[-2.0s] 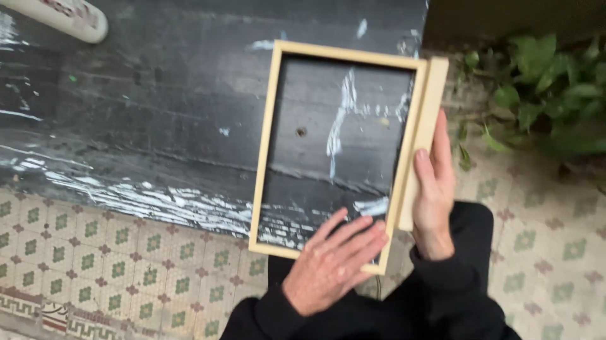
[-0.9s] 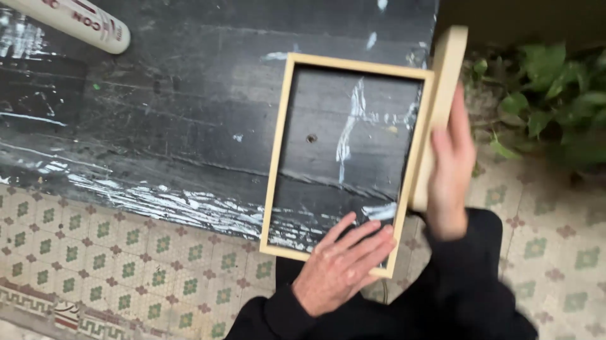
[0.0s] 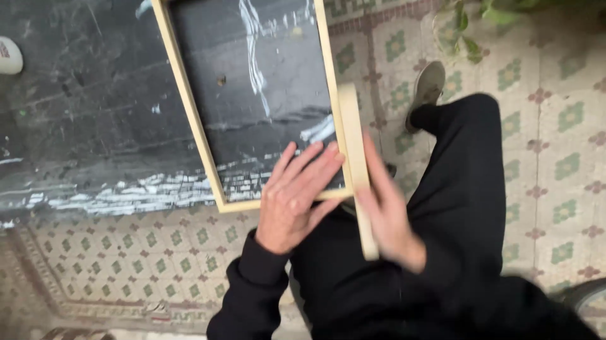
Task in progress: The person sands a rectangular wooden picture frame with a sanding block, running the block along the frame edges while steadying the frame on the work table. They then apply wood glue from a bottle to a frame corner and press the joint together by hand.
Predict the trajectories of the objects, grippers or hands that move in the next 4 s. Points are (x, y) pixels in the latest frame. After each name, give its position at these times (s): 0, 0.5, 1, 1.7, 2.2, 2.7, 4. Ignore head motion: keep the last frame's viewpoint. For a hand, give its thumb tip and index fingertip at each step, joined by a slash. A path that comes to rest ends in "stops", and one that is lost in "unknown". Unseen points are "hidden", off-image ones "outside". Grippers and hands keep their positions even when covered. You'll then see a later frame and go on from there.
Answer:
rectangular wooden picture frame: (258, 94) (264, 99) (258, 98) (263, 103) (261, 99) (263, 98) (265, 106)
wooden sanding block: (358, 172) (363, 142) (345, 73) (354, 73) (353, 126) (344, 64) outside
left hand: (337, 198)/(339, 152) (339, 201)/(339, 157) (340, 206)/(337, 160) stops
right hand: (358, 181)/(366, 137) (360, 152)/(370, 105) (339, 81)/(353, 28) (350, 91)/(364, 33) (345, 137)/(363, 80) (336, 92)/(344, 29) outside

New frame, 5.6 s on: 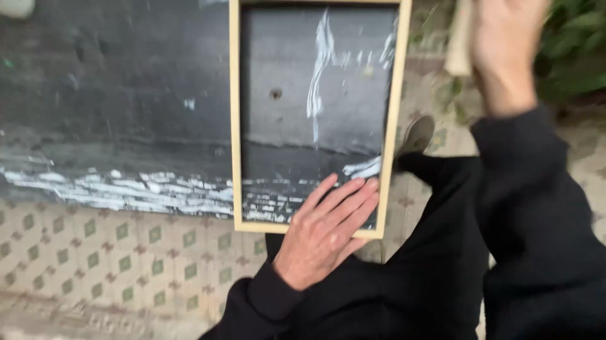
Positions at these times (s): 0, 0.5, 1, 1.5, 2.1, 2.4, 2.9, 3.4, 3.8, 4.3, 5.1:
rectangular wooden picture frame: (315, 113) (317, 98) (307, 130) (319, 136) (308, 118) (315, 131) (314, 160) (305, 149) (296, 146) (294, 145) (285, 152)
wooden sanding block: hidden (435, 183) (422, 208) (424, 211) (429, 199) (433, 205) (477, 239) (449, 279) (434, 282) (419, 278) (405, 220)
left hand: (364, 236)/(380, 187) (373, 237)/(385, 189) (376, 264)/(378, 247) outside (360, 232)/(381, 206) (349, 195)/(373, 175) (276, 47)/(275, 39) (197, 161)/(186, 149) (188, 166)/(177, 156) (207, 171)/(181, 149) (373, 235)/(388, 197)

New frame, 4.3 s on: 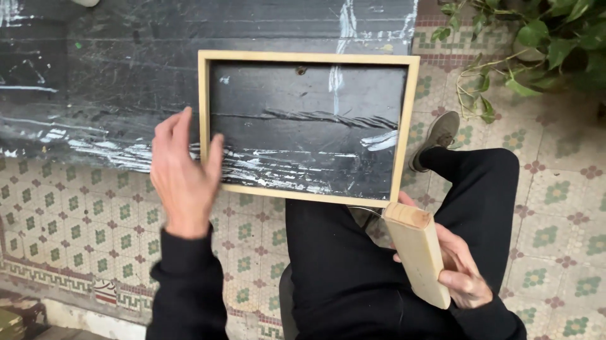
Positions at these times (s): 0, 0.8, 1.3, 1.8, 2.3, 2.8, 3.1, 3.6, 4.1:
rectangular wooden picture frame: (305, 126) (296, 127) (298, 125) (295, 129) (294, 127) (295, 127) (295, 124) (294, 130) (289, 128)
wooden sanding block: (417, 255) (406, 201) (416, 135) (419, 95) (423, 88) (420, 102) (417, 102) (418, 90) (413, 91)
left hand: (227, 144)/(207, 122) (373, 208)/(387, 171) (379, 214)/(391, 168) (379, 215)/(390, 171) (378, 216)/(388, 172) stops
right hand: (446, 279)/(408, 219) (409, 211)/(419, 168) (411, 149)/(434, 108) (419, 106)/(440, 64) (419, 102)/(440, 60) (416, 115)/(436, 74) (416, 113)/(436, 72) (418, 96)/(438, 56) (413, 101)/(433, 62)

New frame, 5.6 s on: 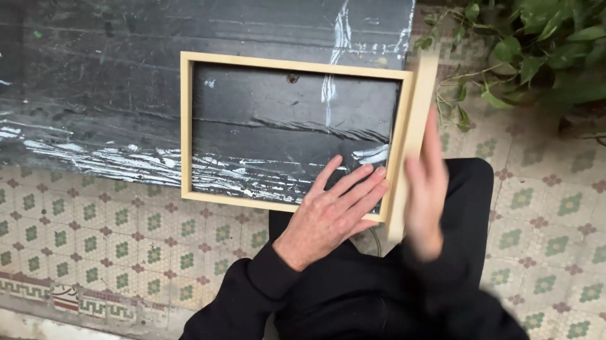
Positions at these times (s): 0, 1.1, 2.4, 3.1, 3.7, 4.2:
rectangular wooden picture frame: (291, 136) (310, 144) (309, 151) (299, 142) (297, 137) (296, 131)
wooden sanding block: (412, 146) (406, 191) (407, 179) (420, 105) (418, 71) (414, 130)
right hand: (411, 149)/(431, 108) (400, 194)/(412, 154) (401, 172)/(417, 129) (417, 113)/(437, 71) (417, 93)/(438, 52) (410, 135)/(431, 97)

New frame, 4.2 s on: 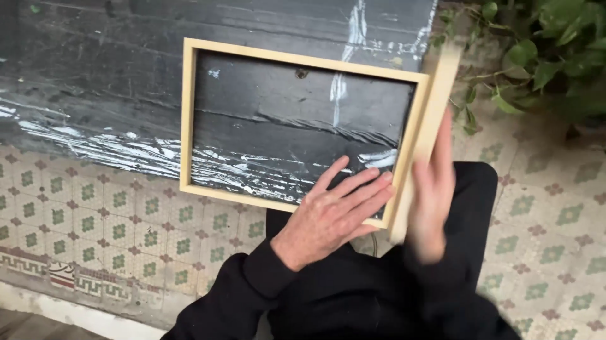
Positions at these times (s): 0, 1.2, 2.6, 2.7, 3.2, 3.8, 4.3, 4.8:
wooden sanding block: (424, 142) (415, 181) (407, 208) (419, 174) (439, 114) (429, 122) (425, 163) (405, 217)
right hand: (419, 148)/(445, 107) (409, 191)/(436, 149) (409, 207)/(431, 168) (418, 181)/(440, 139) (432, 135)/(457, 92) (418, 135)/(453, 89) (421, 158)/(449, 117) (403, 210)/(433, 171)

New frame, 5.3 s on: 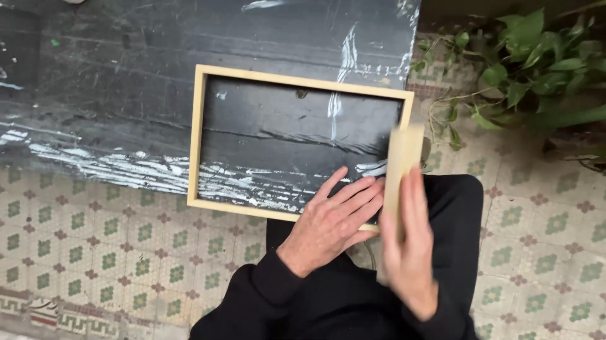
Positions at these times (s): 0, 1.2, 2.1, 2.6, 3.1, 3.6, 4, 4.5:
rectangular wooden picture frame: (296, 149) (287, 140) (291, 139) (291, 140) (295, 140) (295, 128) (312, 132) (305, 142)
wooden sanding block: (399, 202) (403, 171) (403, 202) (390, 224) (388, 232) (466, 116) (427, 204) (425, 205)
left hand: (375, 236)/(385, 189) (370, 231)/(382, 183) (370, 234)/(382, 185) (371, 232)/(382, 186) (369, 233)/(382, 188) (372, 229)/(386, 177) (385, 227)/(396, 182) (384, 210)/(383, 189)
right hand: (389, 199)/(411, 160) (394, 169)/(419, 129) (399, 201)/(425, 161) (386, 220)/(406, 184) (380, 232)/(397, 198) (460, 114)/(479, 84) (425, 205)/(432, 179) (424, 202)/(429, 177)

